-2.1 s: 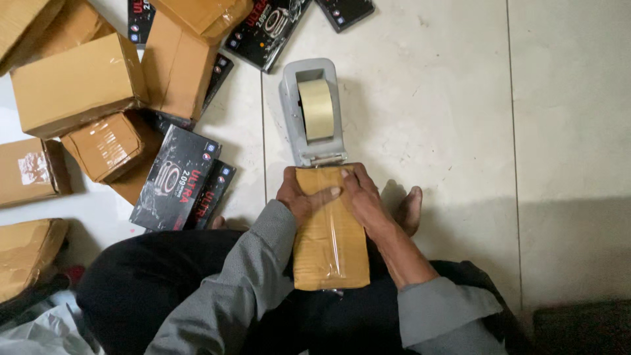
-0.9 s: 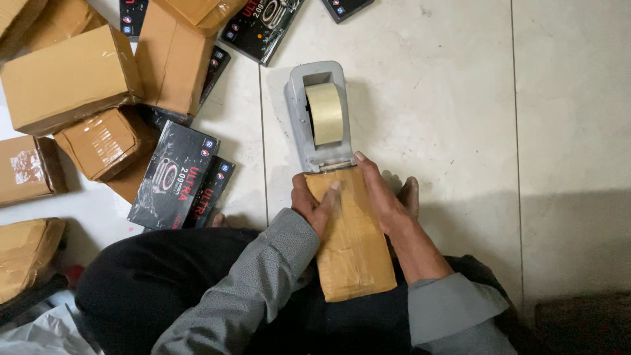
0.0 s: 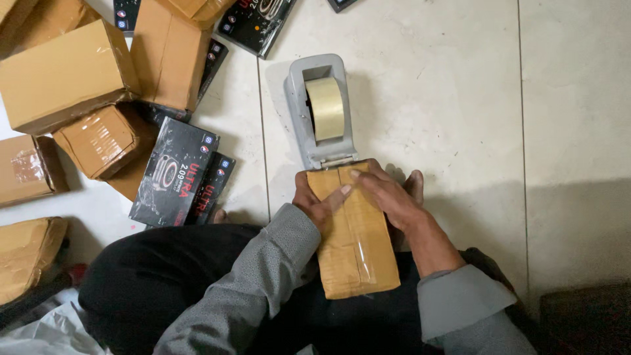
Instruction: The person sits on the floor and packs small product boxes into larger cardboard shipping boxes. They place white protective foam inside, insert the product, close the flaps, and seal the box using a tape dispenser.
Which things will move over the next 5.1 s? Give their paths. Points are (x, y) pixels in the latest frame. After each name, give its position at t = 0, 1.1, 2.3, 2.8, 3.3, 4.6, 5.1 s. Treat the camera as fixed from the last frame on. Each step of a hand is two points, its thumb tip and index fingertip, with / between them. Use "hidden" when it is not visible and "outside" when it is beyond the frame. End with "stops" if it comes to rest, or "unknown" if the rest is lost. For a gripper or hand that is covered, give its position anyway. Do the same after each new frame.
tan taped cardboard package: (353, 231) (356, 237) (360, 243) (363, 241) (362, 240) (352, 243) (349, 243)
left hand: (346, 188)/(321, 174) (329, 192)/(328, 189) (345, 184)/(328, 186) (358, 186)/(332, 180) (351, 185)/(331, 181) (339, 182)/(323, 183) (341, 179)/(326, 179)
right hand: (353, 175)/(367, 166) (369, 177)/(356, 178) (361, 186)/(361, 183) (366, 185)/(363, 181) (363, 184)/(362, 180) (293, 285)/(333, 220) (351, 150)/(351, 161)

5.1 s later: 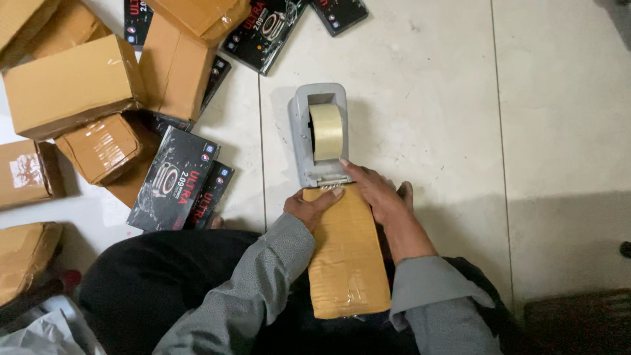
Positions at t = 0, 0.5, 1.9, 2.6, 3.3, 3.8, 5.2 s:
tan taped cardboard package: (345, 251) (344, 257) (314, 260) (316, 265) (333, 336) outside (257, 204)
left hand: (337, 190)/(322, 191) (332, 190)/(320, 192) (298, 201)/(278, 184) (311, 209)/(292, 200) (351, 353)/(318, 259) outside (180, 204)/(195, 188)
right hand: (346, 163)/(345, 174) (339, 158)/(335, 168) (286, 184)/(281, 185) (293, 191)/(293, 195) (351, 323)/(346, 297) (344, 332)/(331, 314) (336, 209)/(341, 180)

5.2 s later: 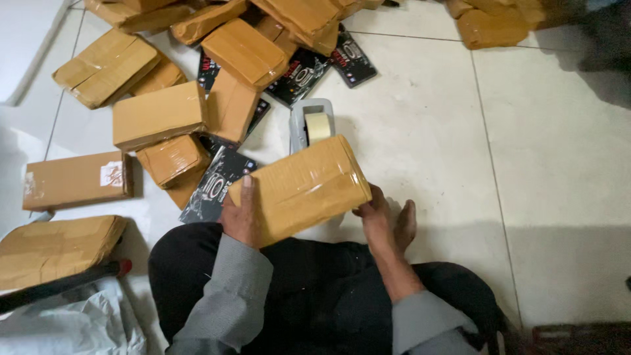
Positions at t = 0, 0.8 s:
right hand: (361, 191)/(362, 178) (367, 148)/(369, 155)

